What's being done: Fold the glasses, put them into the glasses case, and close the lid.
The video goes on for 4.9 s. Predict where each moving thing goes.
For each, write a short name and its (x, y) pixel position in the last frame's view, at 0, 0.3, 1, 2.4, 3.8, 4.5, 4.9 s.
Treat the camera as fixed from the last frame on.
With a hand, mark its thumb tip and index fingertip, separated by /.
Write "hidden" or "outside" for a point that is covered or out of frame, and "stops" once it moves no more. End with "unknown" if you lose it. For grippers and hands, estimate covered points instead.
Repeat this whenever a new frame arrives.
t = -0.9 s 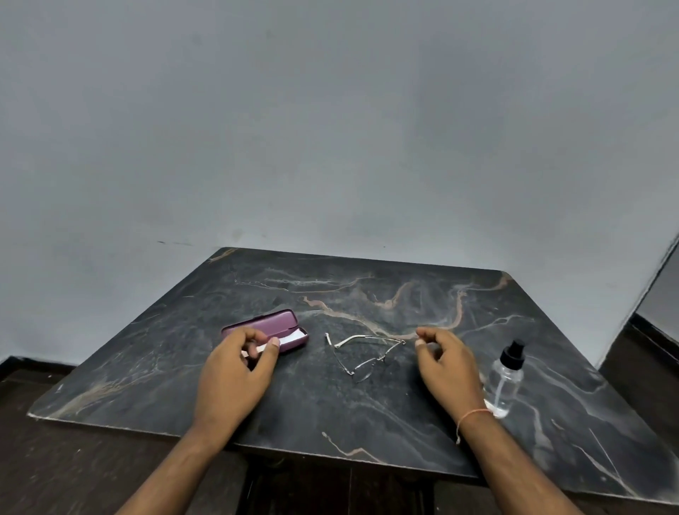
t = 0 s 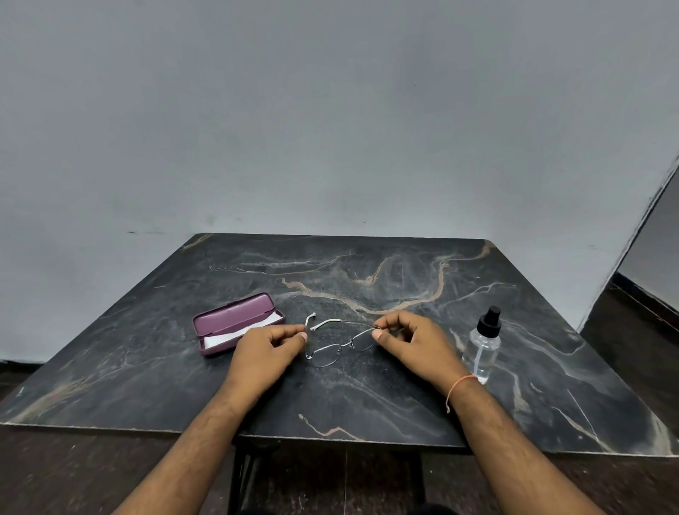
thin metal-framed eyeglasses: (343, 342) (339, 348) (338, 362) (339, 331) (347, 358) stops
purple glasses case: (239, 324) (239, 324) (239, 324) (239, 324) (345, 346) stops
left hand: (303, 334)/(308, 329) (303, 334)/(312, 329) (321, 338)/(334, 350) (190, 315)/(175, 308) (322, 380)/(321, 336) (323, 383)/(306, 302) (320, 379)/(310, 308)
right hand: (374, 334)/(377, 331) (371, 342)/(374, 339) (368, 348)/(367, 344) (376, 325)/(374, 323) (385, 347)/(384, 348) (385, 353)/(383, 349) (383, 353)/(379, 347)

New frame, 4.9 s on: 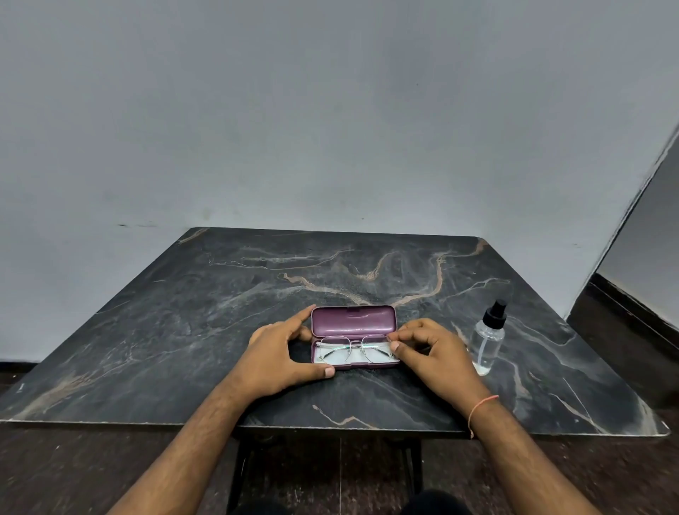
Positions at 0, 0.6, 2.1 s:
left hand: (333, 371)/(319, 302) (334, 372)/(323, 307) (330, 361)/(326, 328)
right hand: (391, 345)/(388, 340) (385, 322)/(386, 288) (379, 361)/(381, 354)

